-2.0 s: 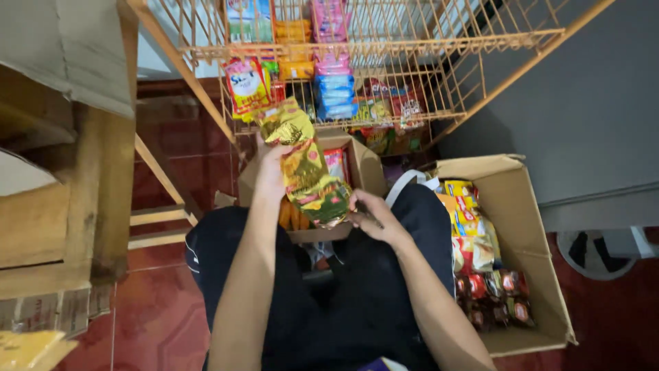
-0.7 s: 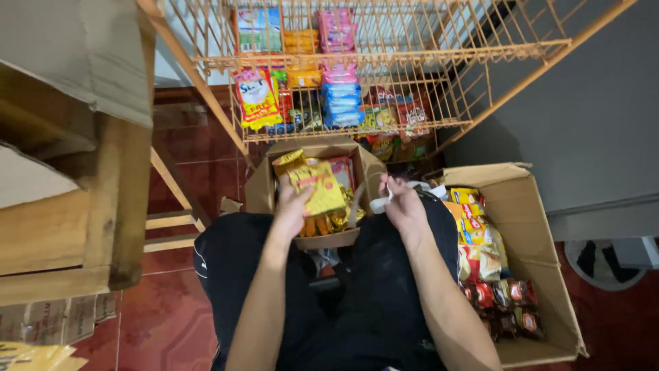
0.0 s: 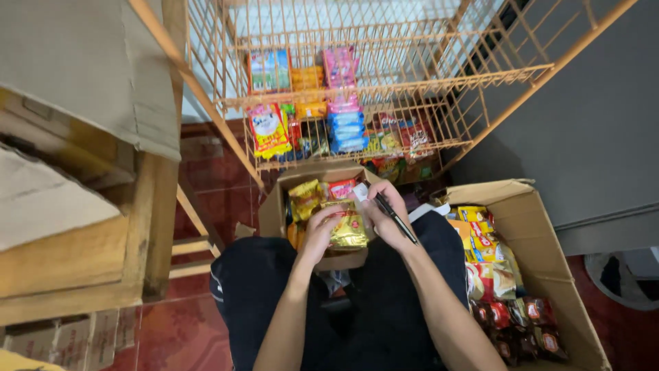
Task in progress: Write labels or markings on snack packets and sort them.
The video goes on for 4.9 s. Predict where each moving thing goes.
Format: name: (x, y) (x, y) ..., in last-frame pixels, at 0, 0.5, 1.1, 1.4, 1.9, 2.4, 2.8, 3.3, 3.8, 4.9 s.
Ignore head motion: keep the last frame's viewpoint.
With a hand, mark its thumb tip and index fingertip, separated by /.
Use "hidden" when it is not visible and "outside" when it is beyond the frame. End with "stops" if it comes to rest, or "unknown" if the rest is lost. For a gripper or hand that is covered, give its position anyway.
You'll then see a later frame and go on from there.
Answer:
strip of gold sachets: (344, 227) (341, 228) (338, 232) (340, 229) (334, 228) (339, 229) (335, 228) (330, 229) (332, 230) (337, 224)
black pen: (395, 217) (378, 222) (386, 224) (380, 217) (361, 239) (382, 229) (381, 241) (353, 246) (348, 237) (369, 229)
white label strip: (417, 211) (409, 210) (345, 219) (346, 215) (392, 199) (391, 187) (376, 198) (375, 198) (374, 193) (385, 189)
left hand: (338, 218)/(343, 210) (320, 206)/(340, 210) (328, 212)/(334, 211) (330, 213)/(333, 213) (327, 210)/(336, 210) (332, 210)/(340, 210) (310, 203)/(316, 209) (312, 206)/(316, 200) (315, 206)/(315, 199) (322, 205)/(315, 194)
right hand: (365, 204)/(372, 198) (347, 213)/(351, 208) (354, 222)/(360, 213) (360, 214)/(369, 208) (341, 218)/(354, 213) (352, 211)/(361, 207) (350, 215)/(358, 215) (337, 224)/(338, 221) (333, 219)/(342, 212) (349, 205)/(357, 204)

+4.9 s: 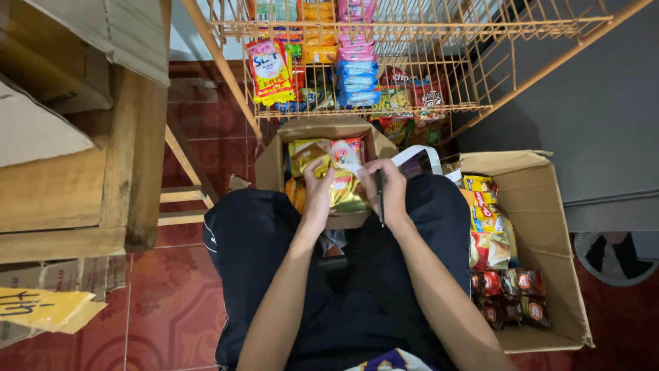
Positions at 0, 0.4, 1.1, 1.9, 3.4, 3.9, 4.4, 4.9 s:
strip of gold sachets: (345, 191) (351, 180) (351, 173) (350, 175) (342, 166) (348, 168) (332, 135) (337, 147)
black pen: (380, 198) (403, 177) (397, 175) (392, 178) (396, 176) (400, 166) (421, 163) (418, 171)
white label strip: (404, 156) (379, 154) (420, 166) (420, 166) (420, 166) (420, 166) (383, 160) (383, 144)
left hand: (331, 169)/(323, 157) (346, 179)/(323, 151) (348, 183)/(327, 141) (356, 197)/(343, 145) (338, 184)/(316, 134) (355, 185)/(345, 175) (334, 134)/(324, 107) (340, 139)/(333, 122)
right hand: (361, 171)/(370, 170) (385, 163)/(398, 160) (379, 158)/(379, 157) (363, 163)/(375, 179) (356, 191)/(363, 171) (362, 165)/(370, 152) (395, 157)/(395, 144) (391, 158)/(394, 150)

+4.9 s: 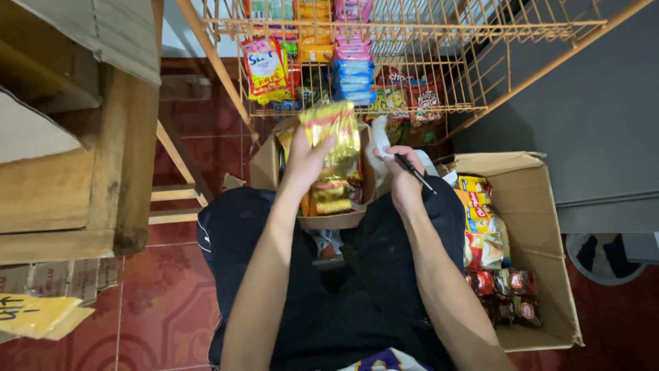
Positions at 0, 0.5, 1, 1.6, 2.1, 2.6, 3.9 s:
strip of gold sachets: (333, 146) (339, 184) (339, 191) (342, 193) (337, 189) (336, 190) (347, 185)
black pen: (413, 172) (402, 174) (379, 195) (382, 191) (365, 199) (368, 214) (388, 179)
white label strip: (379, 144) (363, 168) (347, 170) (398, 154) (387, 163) (380, 163) (356, 165)
left hand: (335, 139)/(329, 121) (341, 175)/(325, 149) (338, 171)/(340, 171) (336, 168)/(343, 173) (319, 164)/(323, 166) (315, 163)/(320, 168) (354, 191)/(340, 152)
right hand: (386, 158)/(389, 151) (368, 167)/(371, 162) (359, 169)/(367, 165) (353, 170)/(361, 167) (350, 183)/(348, 178) (346, 194)/(340, 189) (362, 163)/(371, 155)

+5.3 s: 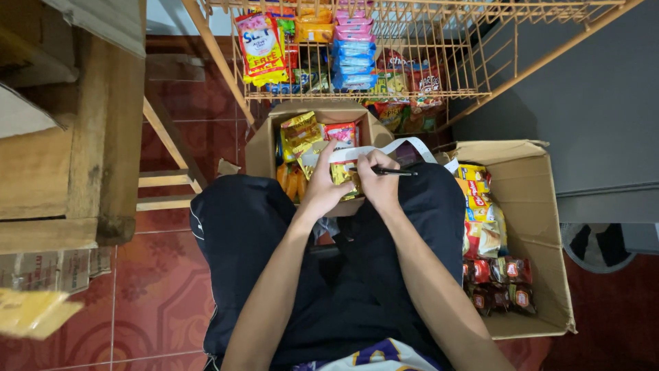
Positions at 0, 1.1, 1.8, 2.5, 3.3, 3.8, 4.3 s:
strip of gold sachets: (345, 178) (365, 136) (338, 158) (344, 183) (339, 184) (345, 180) (339, 187)
black pen: (387, 171) (410, 178) (396, 163) (436, 164) (365, 193) (397, 181) (360, 196)
white label strip: (386, 148) (427, 158) (417, 158) (390, 141) (390, 149) (380, 146) (383, 150)
left hand: (354, 185)/(335, 140) (364, 140)/(345, 68) (315, 144)/(335, 144) (342, 173)/(349, 166) (335, 159)/(343, 161) (322, 153)/(335, 143) (321, 154)/(334, 143)
right hand: (361, 156)/(370, 172) (383, 161)/(381, 148) (357, 167)/(366, 160) (422, 141)/(429, 140) (340, 171)/(352, 164) (371, 157)/(378, 157) (351, 184)/(344, 178)

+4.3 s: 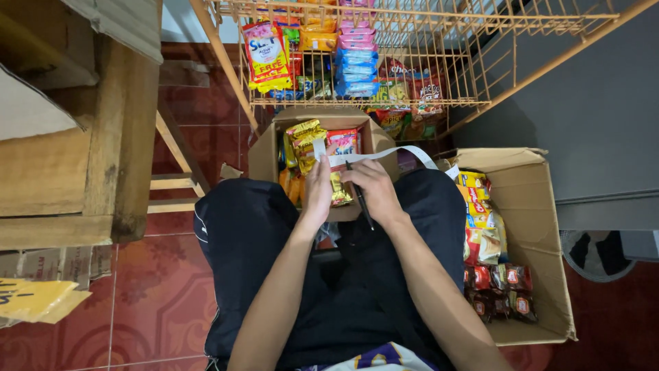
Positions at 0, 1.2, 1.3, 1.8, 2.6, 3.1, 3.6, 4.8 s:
strip of gold sachets: (339, 189) (351, 185) (351, 187) (352, 188) (359, 183) (355, 198) (348, 148) (325, 158)
black pen: (360, 198) (402, 179) (404, 180) (396, 176) (427, 175) (387, 184) (389, 187) (399, 166)
white label strip: (383, 153) (379, 147) (379, 146) (379, 147) (378, 148) (356, 171) (408, 166) (375, 161)
left hand: (322, 156)/(335, 145) (345, 167)/(333, 166) (348, 170)/(334, 167) (350, 176)/(334, 166) (348, 179)/(336, 164) (351, 186)/(343, 164) (343, 140)/(324, 109) (308, 144)/(312, 135)
right hand: (351, 186)/(345, 180) (368, 158)/(372, 162) (363, 160)/(370, 169) (368, 158)/(377, 179) (393, 150)/(390, 159) (363, 174)/(365, 166) (365, 194)/(360, 155) (381, 162)/(398, 153)

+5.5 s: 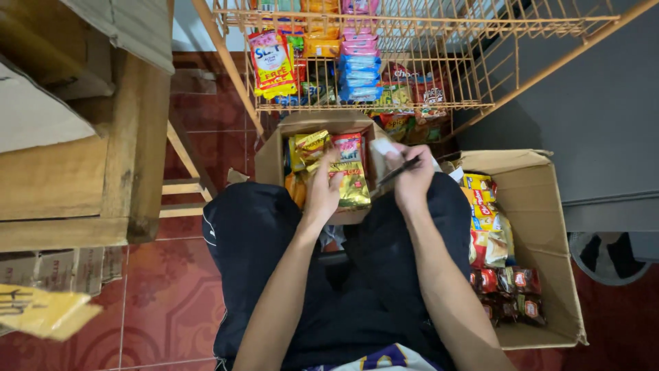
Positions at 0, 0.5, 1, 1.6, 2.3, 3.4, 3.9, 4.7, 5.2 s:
strip of gold sachets: (348, 184) (341, 181) (337, 175) (341, 182) (347, 179) (358, 171) (345, 170) (348, 179) (348, 178)
black pen: (397, 171) (371, 181) (356, 187) (358, 191) (374, 173) (407, 173) (411, 165) (398, 174) (395, 175)
white label strip: (387, 149) (358, 162) (395, 154) (382, 158) (378, 152) (423, 149) (395, 146) stops
left hand: (340, 172)/(334, 154) (340, 163)/(345, 161) (344, 165)/(348, 163) (322, 155)/(321, 151) (321, 154)/(321, 152) (333, 158)/(330, 153) (340, 161)/(330, 144) (349, 168)/(348, 158) (346, 166)/(347, 157)
right hand: (391, 154)/(407, 156) (361, 165)/(379, 164) (353, 167)/(371, 172) (349, 174)/(362, 179) (357, 169)/(379, 169) (375, 162)/(393, 160) (404, 145)/(398, 150) (366, 157)/(377, 177) (364, 157)/(375, 176)

